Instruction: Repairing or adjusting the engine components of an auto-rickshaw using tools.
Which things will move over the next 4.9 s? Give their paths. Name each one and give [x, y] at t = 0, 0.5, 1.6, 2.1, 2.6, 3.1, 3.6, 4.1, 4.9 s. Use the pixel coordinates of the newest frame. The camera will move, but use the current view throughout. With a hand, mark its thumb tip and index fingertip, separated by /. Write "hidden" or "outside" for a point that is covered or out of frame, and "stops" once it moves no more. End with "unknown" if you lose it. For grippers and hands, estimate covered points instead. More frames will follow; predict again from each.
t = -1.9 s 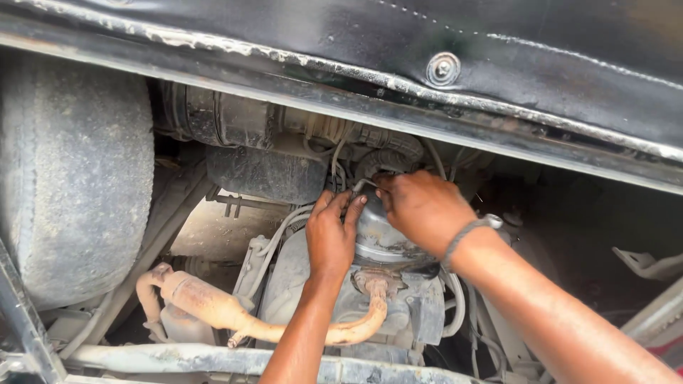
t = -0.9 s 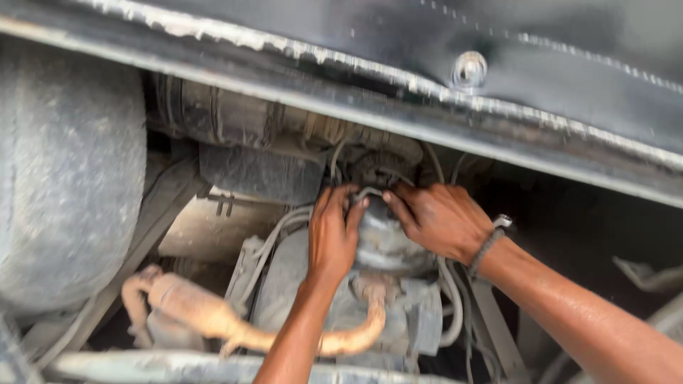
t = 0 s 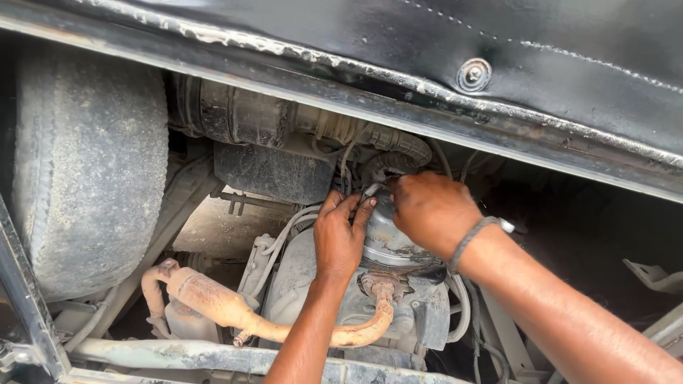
metal offset ring spanner: [435, 203] [433, 216] [437, 202] [431, 212] [421, 188] [438, 209] [419, 212] [426, 184] [425, 215]
right hand: [401, 208]/[401, 199] [395, 218]/[401, 213] [397, 207]/[404, 200] [393, 210]/[401, 212] [389, 194]/[404, 182] [400, 205]/[396, 194] [383, 217]/[390, 213] [393, 192]/[396, 183] [387, 218]/[395, 211]

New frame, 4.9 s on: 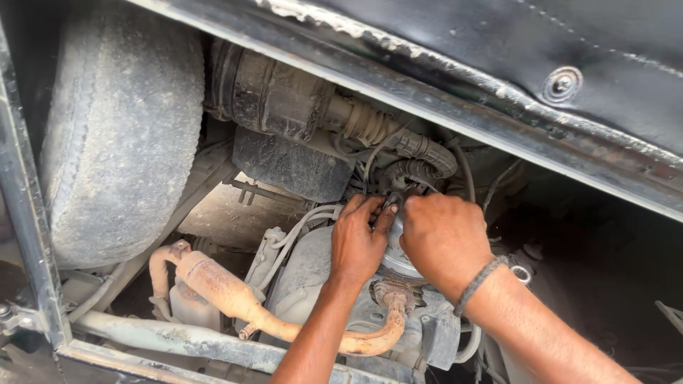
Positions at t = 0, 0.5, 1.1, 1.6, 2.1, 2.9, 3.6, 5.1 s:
metal offset ring spanner: [455, 230] [472, 226] [478, 201] [470, 233] [462, 241] [460, 216] [467, 222] [448, 206]
left hand: [394, 208]/[385, 204] [392, 207]/[383, 201] [395, 207]/[386, 200] [393, 211]/[385, 203] [385, 223]/[382, 203] [383, 226]/[380, 215] [380, 224]/[377, 212] [375, 221]/[377, 218]
right hand: [414, 228]/[424, 223] [407, 211]/[428, 220] [412, 180]/[412, 172] [396, 203]/[406, 199] [389, 200]/[408, 199] [402, 185]/[413, 180] [385, 197]/[400, 198] [384, 201]/[406, 206]

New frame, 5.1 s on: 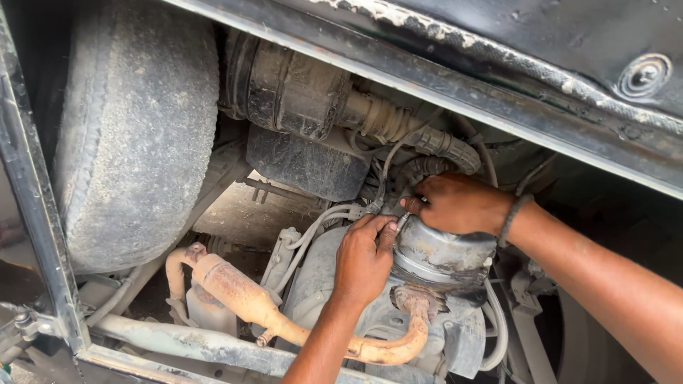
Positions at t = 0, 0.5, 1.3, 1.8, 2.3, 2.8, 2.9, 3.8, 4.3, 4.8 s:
metal offset ring spanner: [470, 208] [471, 202] [488, 256] [461, 239] [434, 226] [403, 214] [398, 216] [485, 220] [490, 221] [499, 228]
left hand: [393, 225]/[395, 222] [391, 224]/[394, 221] [397, 229]/[397, 225] [393, 227]/[394, 226] [391, 240]/[400, 228] [393, 245]/[393, 237] [393, 245]/[395, 230] [402, 225]/[396, 224] [407, 223]/[396, 213] [412, 206]/[409, 189]
right hand: [402, 204]/[424, 207] [403, 210]/[415, 199] [410, 204]/[434, 216] [407, 204]/[426, 222] [419, 208]/[430, 219] [412, 213]/[416, 210] [407, 215]/[415, 214] [420, 215]/[423, 186] [425, 206]/[418, 195] [433, 200]/[433, 194]

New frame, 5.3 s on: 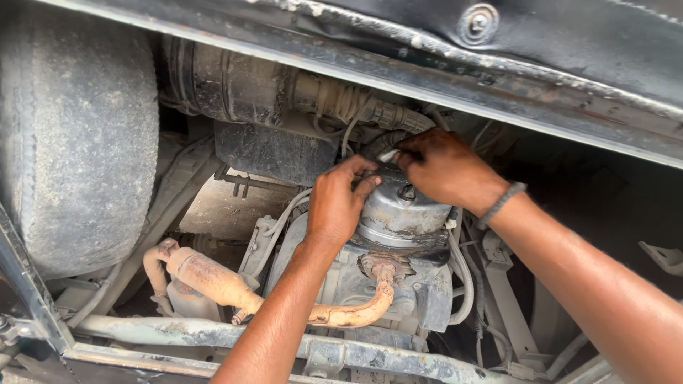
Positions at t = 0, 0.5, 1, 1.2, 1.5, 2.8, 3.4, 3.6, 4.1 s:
metal offset ring spanner: [448, 181] [432, 183] [420, 194] [415, 201] [416, 207] [432, 171] [435, 183] [418, 194] [436, 159]
left hand: [380, 179]/[374, 169] [376, 176]/[369, 154] [376, 178]/[369, 162] [376, 176]/[368, 156] [381, 178]/[371, 164] [375, 173]/[368, 164] [375, 173]/[366, 165] [375, 176]/[367, 167] [378, 166]/[368, 157]
right hand: [399, 157]/[400, 150] [386, 173]/[392, 166] [382, 171]/[397, 203] [381, 172]/[382, 191] [394, 203]/[399, 183] [462, 191]/[457, 183] [462, 212]/[473, 198] [439, 217]/[442, 195] [468, 175]/[473, 161]

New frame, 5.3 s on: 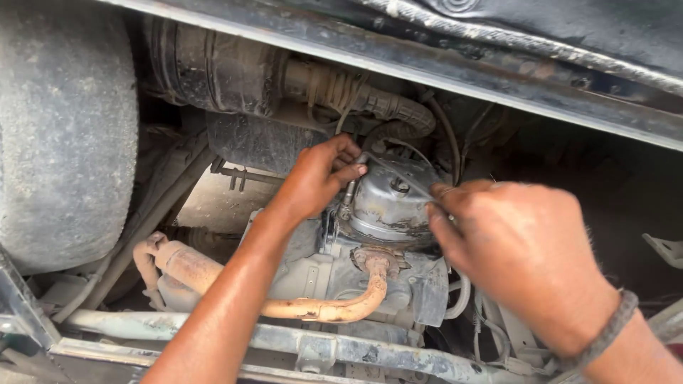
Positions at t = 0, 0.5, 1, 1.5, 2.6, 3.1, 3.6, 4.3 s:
metal offset ring spanner: [413, 182] [415, 155] [408, 191] [418, 157] [405, 182] [418, 172] [413, 150] [411, 153]
right hand: [439, 216]/[445, 203] [449, 164]/[446, 158] [439, 216]/[454, 218] [454, 178]/[468, 181] [437, 204]/[450, 206] [450, 196]/[448, 186] [439, 157]/[441, 150] [431, 164]/[431, 158]

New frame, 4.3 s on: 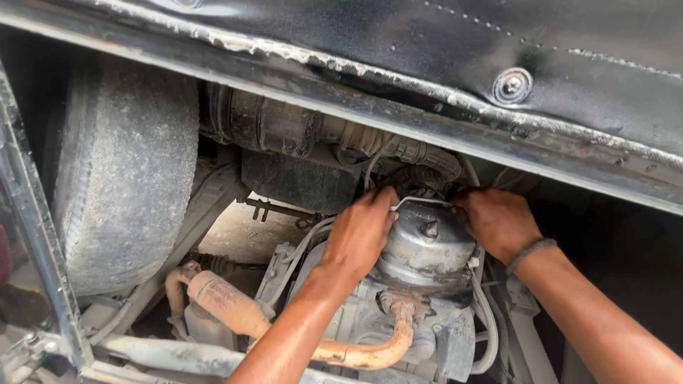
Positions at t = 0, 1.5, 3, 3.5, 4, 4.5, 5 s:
metal offset ring spanner: [444, 203] [446, 205] [447, 204] [440, 212] [434, 235] [448, 201] [440, 224]
right hand: [462, 214]/[462, 208] [462, 217]/[456, 208] [453, 220]/[454, 210] [443, 223]/[445, 219] [437, 252]/[437, 237] [454, 213]/[444, 205] [459, 243]/[431, 225]

